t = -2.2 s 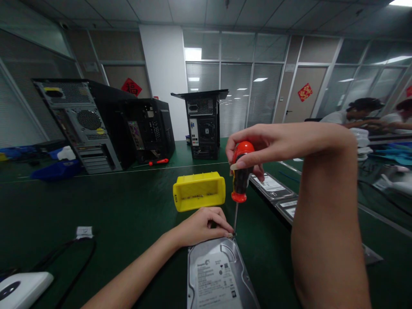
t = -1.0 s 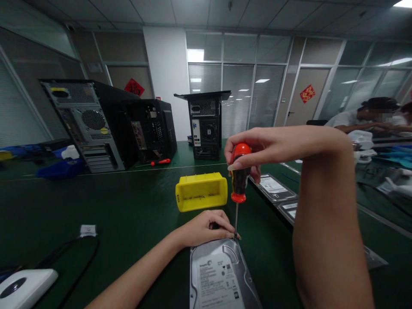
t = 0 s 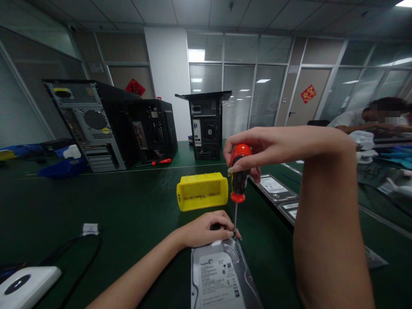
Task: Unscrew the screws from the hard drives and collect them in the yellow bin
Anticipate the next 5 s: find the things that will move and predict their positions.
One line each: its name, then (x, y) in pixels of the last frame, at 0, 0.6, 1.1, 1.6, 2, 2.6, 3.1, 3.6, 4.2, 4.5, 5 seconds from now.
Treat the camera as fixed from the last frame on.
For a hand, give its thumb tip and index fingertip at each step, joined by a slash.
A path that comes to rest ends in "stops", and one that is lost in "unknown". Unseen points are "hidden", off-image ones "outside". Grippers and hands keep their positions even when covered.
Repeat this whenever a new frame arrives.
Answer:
red and black screwdriver: (239, 186) (230, 185) (232, 184) (242, 179) (242, 180) (243, 184) (235, 185) (237, 184) (239, 182) (242, 182) (238, 186)
left hand: (234, 236)/(243, 240) (239, 257)/(244, 244) (240, 256)/(244, 244) (240, 253)/(241, 241) (236, 227)/(238, 228) (237, 247)/(243, 235) (243, 228)/(230, 230) (241, 231)/(236, 232) stops
right hand: (235, 172)/(229, 169) (222, 166)/(217, 172) (223, 159)/(208, 152) (247, 168)/(237, 164) (239, 187)/(229, 181) (234, 197)/(237, 190) (232, 202)/(228, 194) (238, 192)/(234, 188) (235, 196)/(233, 190) (242, 190)/(228, 184) (239, 195)/(224, 194)

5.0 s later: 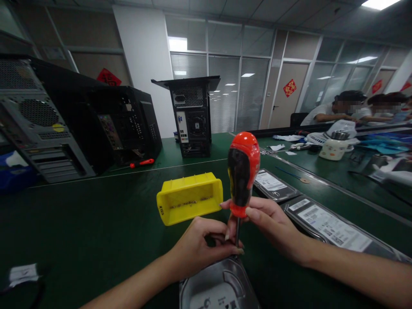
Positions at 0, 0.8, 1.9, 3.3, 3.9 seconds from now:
red and black screwdriver: (241, 196) (249, 197) (251, 193) (234, 198) (239, 203)
left hand: (243, 253)/(240, 254) (244, 255)/(242, 254) (243, 257)/(248, 251) (238, 265)/(241, 261) (240, 267)/(244, 252)
right hand: (243, 210)/(222, 209) (243, 222)/(237, 205) (245, 220)/(237, 199) (224, 228)/(215, 239) (223, 241)/(225, 241)

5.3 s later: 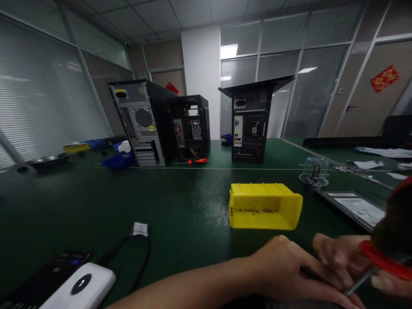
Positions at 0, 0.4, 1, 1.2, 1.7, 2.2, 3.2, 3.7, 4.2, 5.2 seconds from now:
red and black screwdriver: hidden (388, 231) (389, 222) (388, 223) (384, 223) (392, 226) (398, 236) (400, 231) (398, 230) (411, 238)
left hand: outside/(351, 291) outside/(352, 291) outside/(359, 304) outside/(360, 307) outside (363, 304)/(368, 289) outside/(371, 297) outside/(371, 297) outside/(373, 301) outside/(366, 297)

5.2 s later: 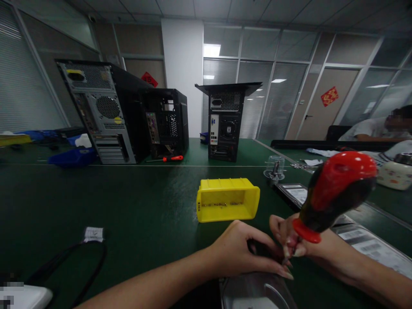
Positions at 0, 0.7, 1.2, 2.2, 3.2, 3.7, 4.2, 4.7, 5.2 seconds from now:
red and black screwdriver: (317, 215) (330, 217) (328, 221) (314, 213) (314, 217) (314, 218) (309, 211) (311, 215) (314, 215)
left hand: (291, 283)/(292, 266) (290, 280)/(290, 268) (288, 277)/(292, 267) (288, 275)/(295, 270) (291, 280)/(290, 265) (292, 282)/(287, 260) (291, 274)/(295, 265) (289, 273)/(298, 268) (288, 272)/(299, 271)
right hand: (293, 254)/(289, 247) (312, 255)/(285, 239) (306, 250)/(300, 249) (299, 244)/(290, 242) (290, 254)/(288, 247) (287, 256)/(291, 249) (285, 248)/(288, 243) (300, 251)/(290, 240) (299, 247)/(291, 243)

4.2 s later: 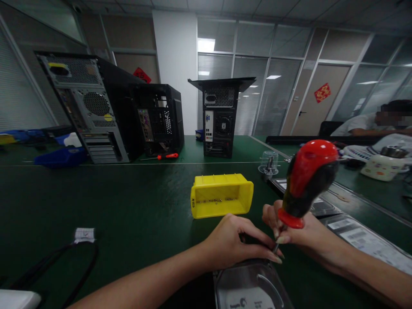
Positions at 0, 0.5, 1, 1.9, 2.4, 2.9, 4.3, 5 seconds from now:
red and black screwdriver: (298, 203) (300, 206) (303, 206) (305, 204) (300, 202) (300, 212) (301, 208) (302, 205)
left hand: (281, 264)/(285, 255) (279, 263)/(288, 258) (278, 262)/(289, 261) (280, 268)/(287, 258) (280, 268)/(289, 264) (279, 267)/(294, 273) (282, 268)/(279, 250) (278, 260)/(286, 254)
right hand: (275, 239)/(278, 235) (289, 241)/(280, 231) (288, 237)/(281, 235) (286, 240)/(283, 235) (276, 234)/(280, 233) (290, 238)/(280, 237) (276, 242)/(282, 236) (301, 239)/(267, 205)

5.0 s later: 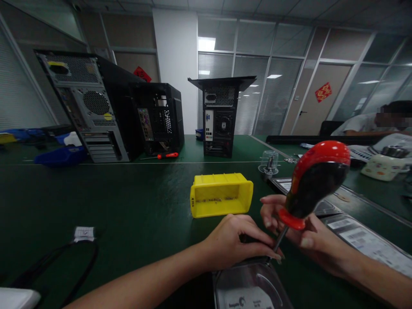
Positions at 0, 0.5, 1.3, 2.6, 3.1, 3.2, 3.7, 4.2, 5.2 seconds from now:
red and black screwdriver: (301, 204) (294, 197) (300, 200) (307, 199) (297, 197) (300, 197) (322, 198) (314, 199) (301, 200)
left hand: (277, 259)/(285, 253) (277, 255)/(287, 258) (277, 265)/(289, 263) (289, 266)/(292, 267) (287, 262)/(292, 267) (287, 261)/(293, 268) (287, 260)/(294, 268) (290, 266)/(294, 261) (286, 262)/(292, 267)
right hand: (300, 238)/(266, 204) (300, 213)/(275, 205) (294, 227)/(279, 206) (281, 173)/(288, 178) (251, 157)/(273, 163) (255, 156)/(278, 171) (355, 183)/(297, 164) (337, 182)/(298, 170) (270, 166)/(289, 176)

